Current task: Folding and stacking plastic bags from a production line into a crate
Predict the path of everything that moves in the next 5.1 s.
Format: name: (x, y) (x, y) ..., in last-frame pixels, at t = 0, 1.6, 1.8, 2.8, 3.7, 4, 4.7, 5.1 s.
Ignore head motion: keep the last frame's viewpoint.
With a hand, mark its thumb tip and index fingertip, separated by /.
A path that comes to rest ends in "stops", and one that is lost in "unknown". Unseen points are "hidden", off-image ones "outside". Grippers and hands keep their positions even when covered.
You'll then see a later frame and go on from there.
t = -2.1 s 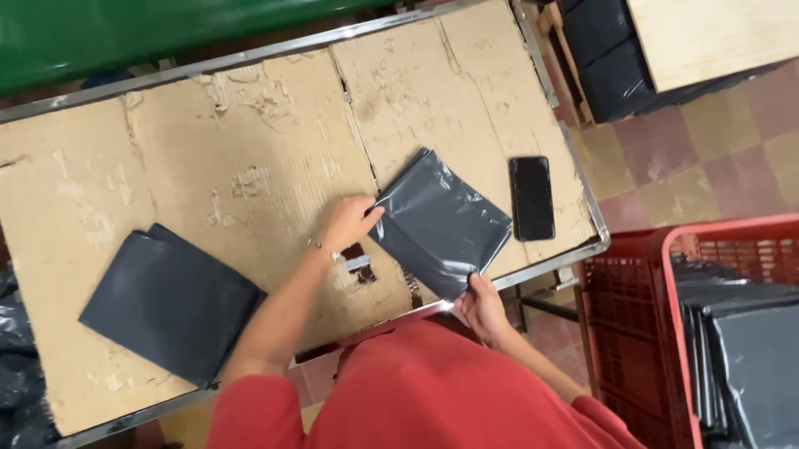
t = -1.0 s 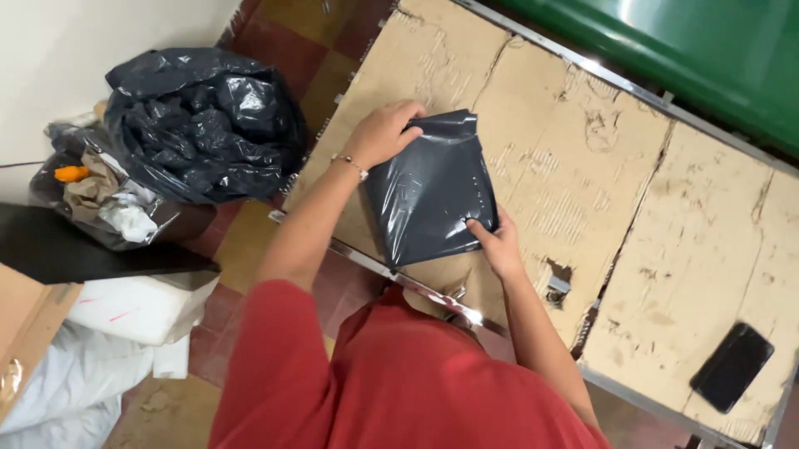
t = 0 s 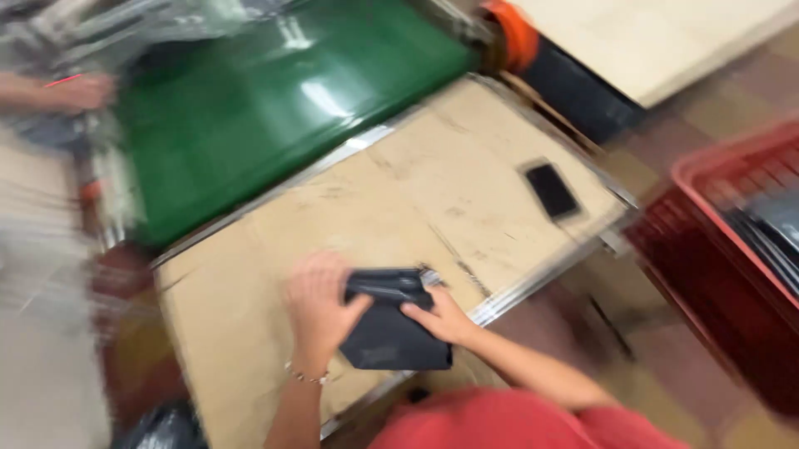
dark grey plastic bag: hidden hidden hidden hidden (171, 95) (193, 134) (239, 310) (253, 277)
dark grey plastic bag: hidden hidden hidden hidden (309, 26) (337, 55) (401, 142) (401, 142)
left hand: (369, 296)/(342, 268) (464, 323)/(468, 326) (419, 333)/(421, 334) (292, 280)/(296, 280) (214, 191)/(232, 195) (221, 213)/(234, 219) unknown
right hand: (404, 305)/(399, 300) (777, 156)/(780, 168) (622, 164)/(632, 173) (429, 210)/(436, 198) (361, 113)/(361, 126) (377, 134)/(379, 140) (358, 307)/(352, 295) (336, 243)/(339, 232)

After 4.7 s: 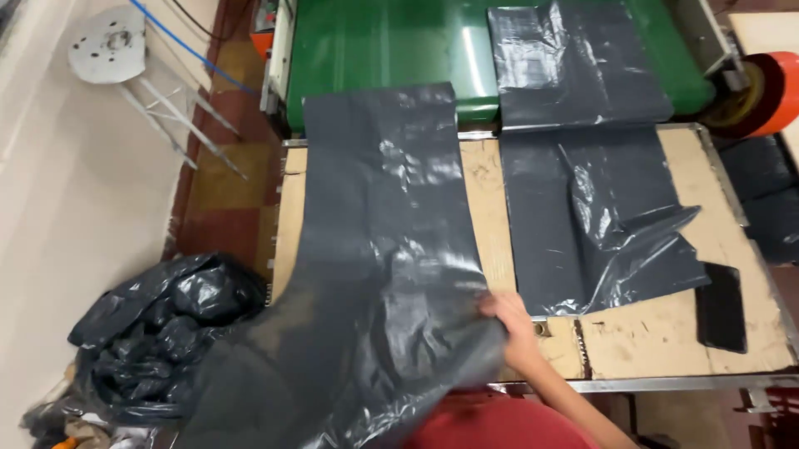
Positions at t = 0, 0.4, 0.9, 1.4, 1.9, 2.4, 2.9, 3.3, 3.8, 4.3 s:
dark grey plastic bag: (375, 268) (391, 235) (389, 225) (393, 224) (394, 226) (392, 272) (399, 286) (408, 287) (424, 313) (414, 298)
right hand: (474, 326)/(475, 311) (473, 241)/(479, 231) (484, 286)/(493, 280) (460, 201)/(474, 175) (423, 155)/(436, 152) (491, 280)/(470, 274) (471, 289)/(452, 284) (454, 265)/(458, 232) (421, 394)/(411, 379) (512, 317)/(504, 317)

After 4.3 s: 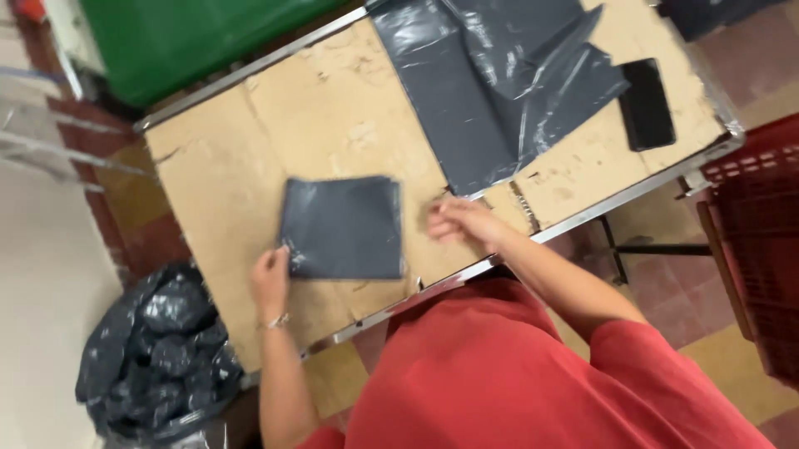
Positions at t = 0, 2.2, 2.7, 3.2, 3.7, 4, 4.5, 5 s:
dark grey plastic bag: (342, 228) (292, 256) stops
dark grey plastic bag: (499, 81) (514, 73) (482, 87) (480, 74) (508, 124) (505, 134) (512, 137) (548, 145)
left hand: (284, 248)/(282, 251) outside (389, 99)/(385, 104) (474, 91)/(463, 82) (391, 115)/(413, 110) (420, 133)/(397, 124) (494, 218)/(482, 224) (484, 117)/(501, 150)
right hand: (442, 205)/(436, 207) outside (535, 13)/(547, 0) outside (607, 105)/(607, 95) (614, 136)/(604, 122) (509, 208)/(494, 188) (576, 186)/(567, 195)

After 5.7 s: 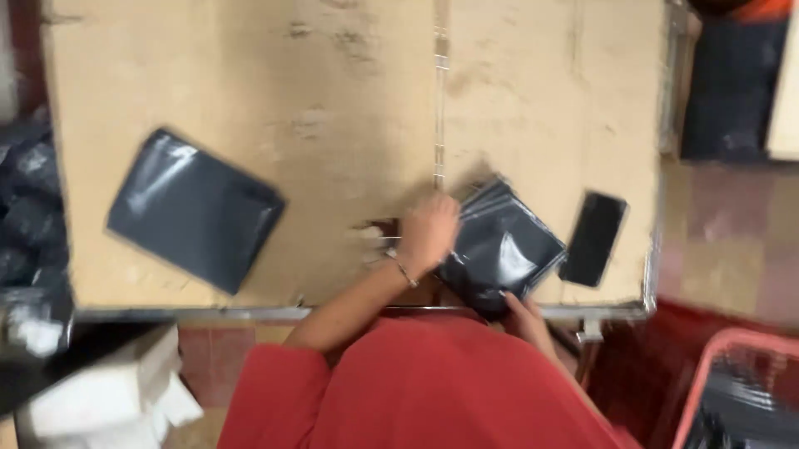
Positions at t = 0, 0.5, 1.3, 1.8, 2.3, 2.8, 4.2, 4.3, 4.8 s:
dark grey plastic bag: (502, 247) (195, 255) (129, 252) outside outside outside outside outside hidden
left hand: (460, 228)/(450, 218) (163, 230)/(135, 203) (170, 182)/(134, 165) (231, 322)/(234, 322) outside outside (343, 359)/(349, 342) (308, 344)/(312, 330) (218, 256)/(222, 243)
right hand: (508, 291)/(510, 289) (331, 243)/(329, 232) (198, 315)/(172, 282) (288, 361)/(307, 313) outside outside (447, 344)/(448, 338) (433, 299)/(442, 287) (420, 257)/(441, 242)

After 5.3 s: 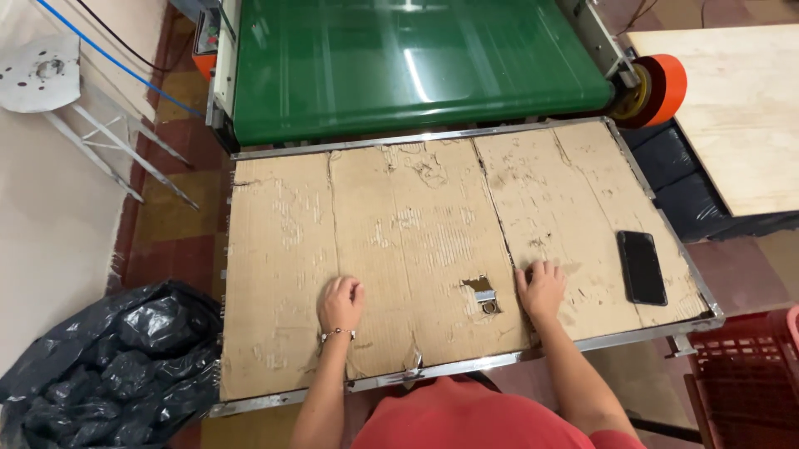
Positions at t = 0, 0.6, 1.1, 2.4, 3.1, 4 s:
dark grey plastic bag: hidden hidden hidden (333, 139) (345, 193) (346, 230)
dark grey plastic bag: hidden hidden hidden (511, 79) (514, 160) (514, 160)
left hand: (361, 285)/(357, 286) (364, 282)/(359, 283) (376, 189)/(371, 188) (326, 236)/(332, 253) (342, 155)/(335, 148) (329, 311)/(339, 301)
right hand: (516, 270)/(530, 271) (519, 266)/(530, 264) (509, 189)/(512, 187) (515, 221)/(493, 236) (420, 288)/(424, 270) (430, 280)/(423, 276)

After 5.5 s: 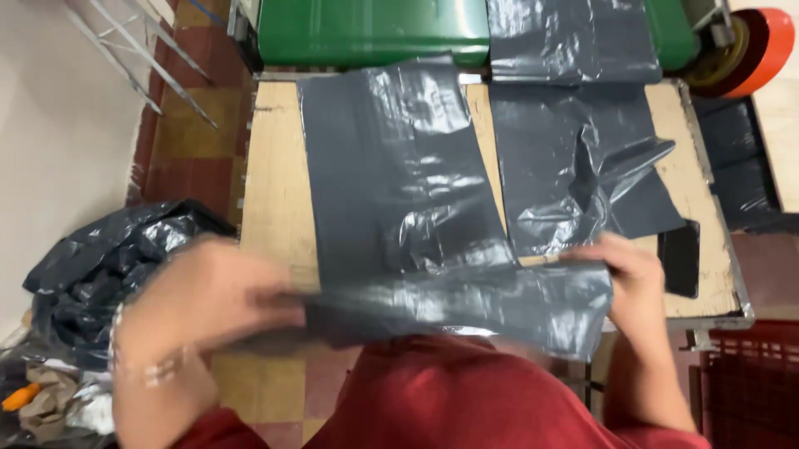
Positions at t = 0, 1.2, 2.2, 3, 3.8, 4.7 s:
dark grey plastic bag: (406, 218) (391, 132) (405, 192) (430, 231) (392, 211) (392, 211)
dark grey plastic bag: (581, 125) (581, 125) (581, 125) (581, 125) (619, 120) outside
left hand: (300, 315)/(285, 308) (402, 178)/(395, 158) (410, 201)/(395, 169) (366, 227)/(376, 238) (460, 221)/(442, 201) (529, 263)/(555, 247)
right hand: (573, 263)/(568, 257) (438, 73)/(449, 60) (403, 197)/(408, 160) (449, 283)/(449, 293) (632, 186)/(654, 177) (749, 213)/(723, 193)

